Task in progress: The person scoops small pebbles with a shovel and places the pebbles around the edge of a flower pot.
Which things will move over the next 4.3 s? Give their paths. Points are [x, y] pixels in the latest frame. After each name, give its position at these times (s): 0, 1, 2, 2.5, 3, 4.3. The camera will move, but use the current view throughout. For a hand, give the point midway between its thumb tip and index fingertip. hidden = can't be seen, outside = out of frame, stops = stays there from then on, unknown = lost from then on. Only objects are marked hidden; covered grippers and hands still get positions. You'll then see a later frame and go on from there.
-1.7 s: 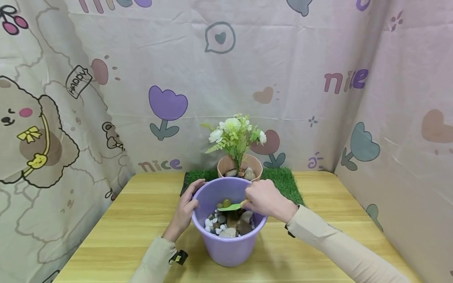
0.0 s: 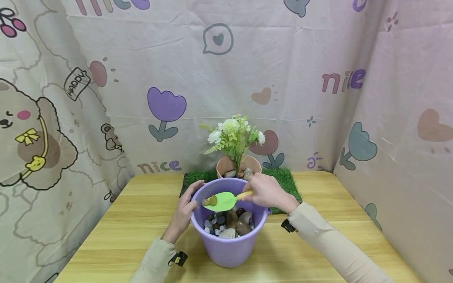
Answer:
green shovel with orange handle: [229, 200] [236, 194] [236, 193] [241, 181] [247, 171] [247, 169]
small amber pebble: [212, 200] [230, 194] [230, 190] [235, 178] [243, 169] hidden
tiny tan pebble: [205, 202] [223, 193] [222, 189] [228, 176] [236, 168] hidden
right hand: [238, 201] [247, 197] [247, 197] [251, 185] [257, 174] [256, 176]

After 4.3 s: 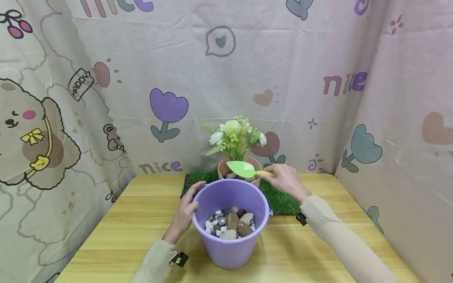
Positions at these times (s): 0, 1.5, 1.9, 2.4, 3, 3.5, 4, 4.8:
green shovel with orange handle: [248, 171] [243, 193] [242, 207] [249, 219] [250, 225] [244, 207] [250, 225] [254, 223]
right hand: [258, 177] [251, 195] [251, 202] [253, 207] [251, 218] [249, 204] [252, 213] [256, 218]

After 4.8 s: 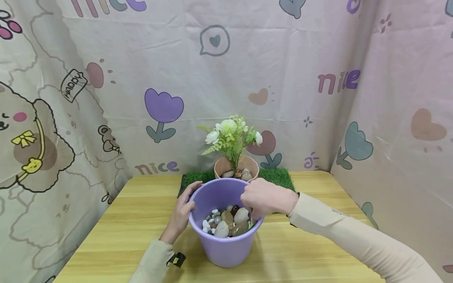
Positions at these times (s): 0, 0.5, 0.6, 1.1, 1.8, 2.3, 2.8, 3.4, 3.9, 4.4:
green shovel with orange handle: [251, 222] [245, 222] [242, 219] [238, 206] [234, 200] [234, 198] stops
dark brown oval stone: [240, 228] [228, 220] [224, 217] [220, 205] [217, 197] [216, 193] [216, 192] [216, 191] stops
right hand: [253, 217] [250, 218] [249, 215] [244, 208] [241, 202] [240, 200] stops

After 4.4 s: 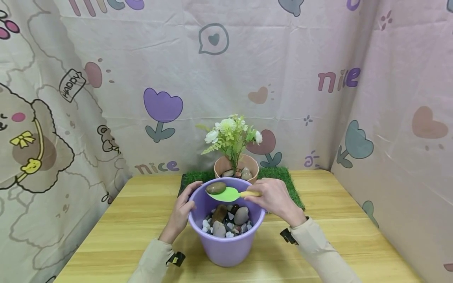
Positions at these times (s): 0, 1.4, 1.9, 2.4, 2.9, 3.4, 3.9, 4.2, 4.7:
green shovel with orange handle: [233, 194] [246, 173] [247, 173] [246, 173] [246, 170] [244, 168] [241, 169] [237, 175] [234, 189]
dark brown oval stone: [216, 188] [235, 169] [235, 171] hidden hidden hidden hidden hidden hidden
right hand: [241, 198] [255, 177] [254, 174] [252, 175] [255, 169] [254, 171] [251, 174] [247, 182] [245, 193]

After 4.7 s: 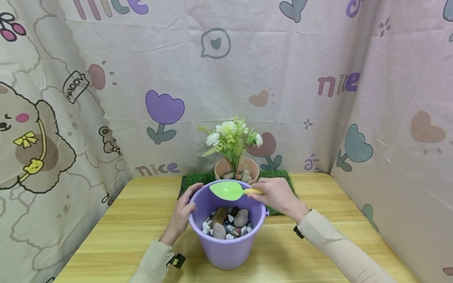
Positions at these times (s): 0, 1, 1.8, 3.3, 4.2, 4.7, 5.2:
green shovel with orange handle: [234, 191] [242, 212] [231, 211] [231, 196] [231, 194] [233, 193] [240, 186]
long light brown stone: [219, 216] [219, 216] [213, 215] [210, 195] [210, 193] [212, 190] [221, 184]
right hand: [245, 195] [253, 208] [240, 210] [239, 197] [239, 197] [241, 196] [248, 191]

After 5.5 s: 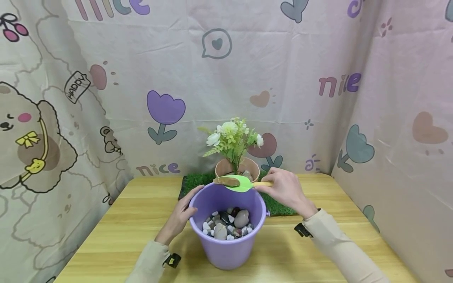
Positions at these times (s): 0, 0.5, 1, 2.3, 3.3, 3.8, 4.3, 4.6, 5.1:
green shovel with orange handle: [245, 184] [249, 175] [247, 175] [248, 172] [241, 179] [235, 189] [235, 191] [236, 192] [240, 199]
long light brown stone: [226, 182] [232, 172] [233, 173] hidden hidden hidden hidden hidden hidden
right hand: [253, 188] [257, 180] [253, 180] [257, 176] [249, 185] [244, 194] [243, 194] [244, 194] [247, 200]

